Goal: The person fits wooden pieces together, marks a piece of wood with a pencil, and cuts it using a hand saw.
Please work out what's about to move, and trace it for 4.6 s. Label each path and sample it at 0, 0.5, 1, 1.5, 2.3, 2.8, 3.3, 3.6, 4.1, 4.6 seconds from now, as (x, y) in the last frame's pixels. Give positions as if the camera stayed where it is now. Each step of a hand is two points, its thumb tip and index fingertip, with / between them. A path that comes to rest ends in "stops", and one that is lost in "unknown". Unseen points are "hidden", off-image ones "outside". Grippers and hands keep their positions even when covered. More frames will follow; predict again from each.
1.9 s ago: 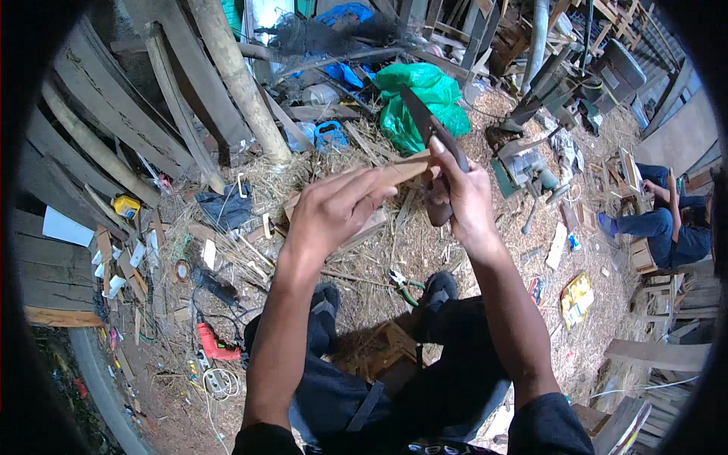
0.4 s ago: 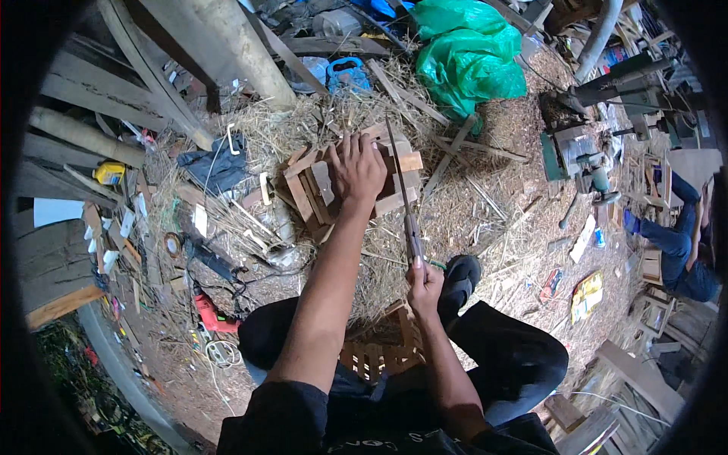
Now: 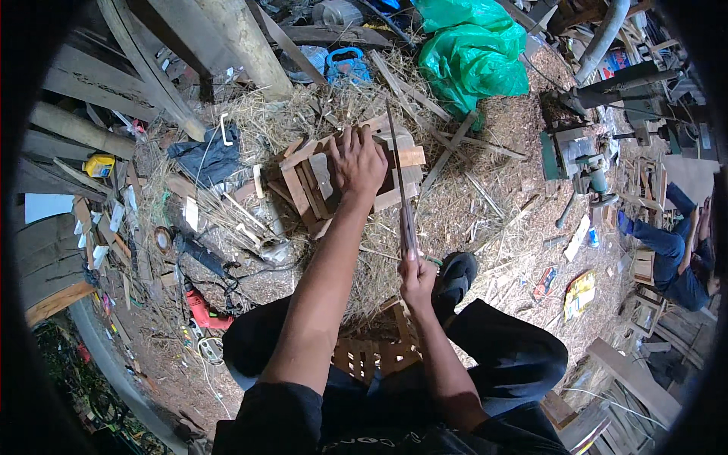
hand saw with wooden handle: (403, 190) (406, 193) (389, 210) (388, 211) (386, 186) (389, 216) (408, 203) (465, 169) (455, 158) (395, 203)
small flat wood piece: (394, 159) (397, 161) (378, 177) (378, 183) (382, 181) (382, 191) (387, 185) (377, 189) (388, 179) (381, 175)
left hand: (371, 141)/(365, 128) (376, 145)/(368, 132) (365, 162)/(355, 143) (352, 157)/(347, 143) (356, 153)/(347, 141) (356, 161)/(346, 144) (360, 151)/(350, 136) (372, 182)/(370, 158) (375, 193)/(381, 171) (370, 189)/(370, 165)
right hand: (408, 254)/(406, 278) (414, 250)/(409, 275) (399, 269)/(398, 291) (398, 266)/(393, 287) (398, 247)/(392, 266) (402, 275)/(397, 297) (410, 265)/(404, 283) (452, 214)/(447, 231) (446, 215)/(443, 231) (393, 258)/(393, 276)

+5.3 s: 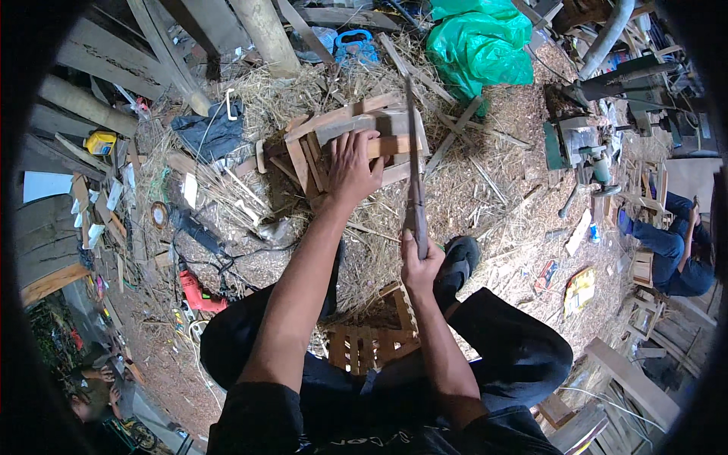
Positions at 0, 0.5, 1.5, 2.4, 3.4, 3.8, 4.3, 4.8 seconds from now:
hand saw with wooden handle: (414, 171) (401, 175) (404, 194) (399, 158) (397, 165) (407, 188) (460, 129) (560, 103)
small flat wood piece: (388, 146) (391, 144) (391, 148) (391, 147) (389, 148) (389, 142) (384, 141) (521, 163)
left hand: (379, 158)/(374, 134) (376, 162)/(377, 135) (376, 165)/(377, 136) (377, 165)/(377, 137) (375, 163)/(376, 136) (379, 158)/(376, 131) (375, 152)/(373, 131) (484, 184)/(507, 136)
right hand: (406, 233)/(404, 248) (402, 236)/(402, 254) (405, 261)/(406, 276) (406, 226)/(408, 242) (405, 232)/(405, 244) (415, 258)/(415, 270) (451, 201)/(452, 225) (567, 164)/(552, 179)

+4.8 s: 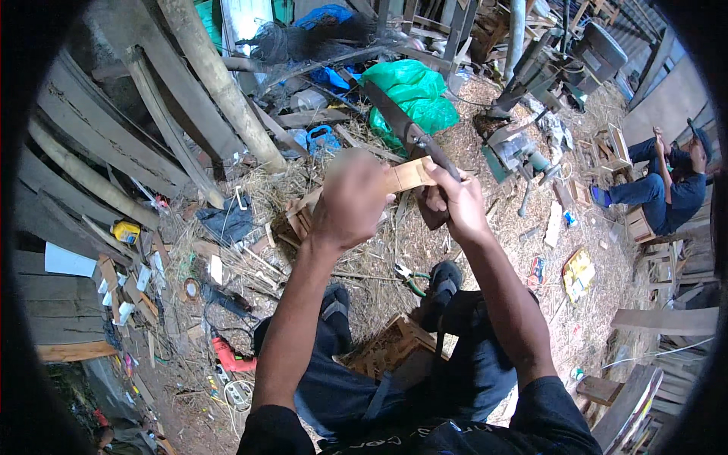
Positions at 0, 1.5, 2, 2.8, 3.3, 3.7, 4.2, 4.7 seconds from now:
hand saw with wooden handle: (412, 136) (395, 211) (391, 213) (398, 203) (399, 207) (401, 213) (386, 211) (391, 210)
small flat wood piece: (400, 177) (378, 189) (377, 192) (365, 184) (370, 196) (371, 197) (369, 193) (380, 194)
left hand: (384, 196)/(384, 167) (390, 213)/(362, 181) (366, 211)/(362, 182) (359, 204)/(355, 174) (361, 215)/(357, 185) (372, 213)/(362, 181) (365, 213)/(355, 179) (369, 211)/(365, 183)
right hand: (429, 165)/(429, 178) (409, 249)/(414, 265) (407, 251)/(406, 265) (412, 246)/(410, 262) (413, 248)/(409, 261) (411, 254)/(409, 266) (396, 250)/(400, 263) (401, 247)/(405, 262)

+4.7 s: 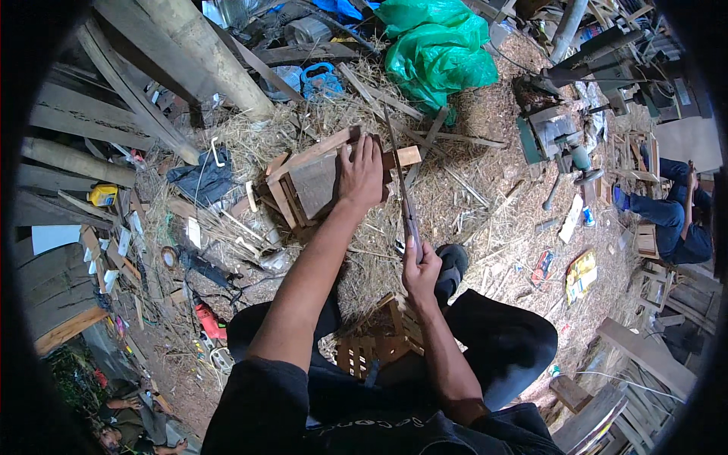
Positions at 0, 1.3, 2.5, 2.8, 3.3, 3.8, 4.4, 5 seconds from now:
hand saw with wooden handle: (403, 188) (405, 180) (390, 192) (387, 201) (390, 200) (393, 211) (390, 205) (391, 200)
small flat wood piece: (390, 159) (392, 156) (378, 162) (376, 171) stops
left hand: (373, 179)/(372, 143) (377, 180)/(373, 143) (352, 145)/(342, 140) (361, 183)/(360, 165) stops
right hand: (409, 240)/(411, 257) (417, 231)/(418, 250) (400, 245)/(400, 258) (397, 251)/(400, 268) (400, 252)/(401, 269) (404, 263)/(406, 280) (402, 250)/(402, 260) (401, 253)/(401, 261)

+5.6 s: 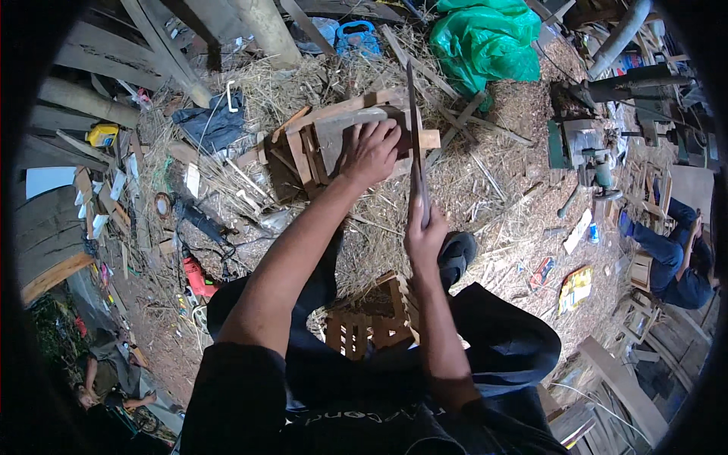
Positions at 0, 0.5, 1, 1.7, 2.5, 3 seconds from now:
hand saw with wooden handle: (416, 150) (417, 184) (414, 160) (415, 151) hidden hidden
small flat wood piece: (409, 140) (407, 142) (407, 134) (408, 123) hidden hidden
left hand: (393, 151)/(396, 128) (392, 154)/(395, 133) (389, 148)/(391, 126) (392, 138)/(391, 112) unknown
right hand: (416, 207)/(413, 220) (418, 240)/(414, 252) (415, 214)/(412, 232) (419, 212)/(416, 234) unknown

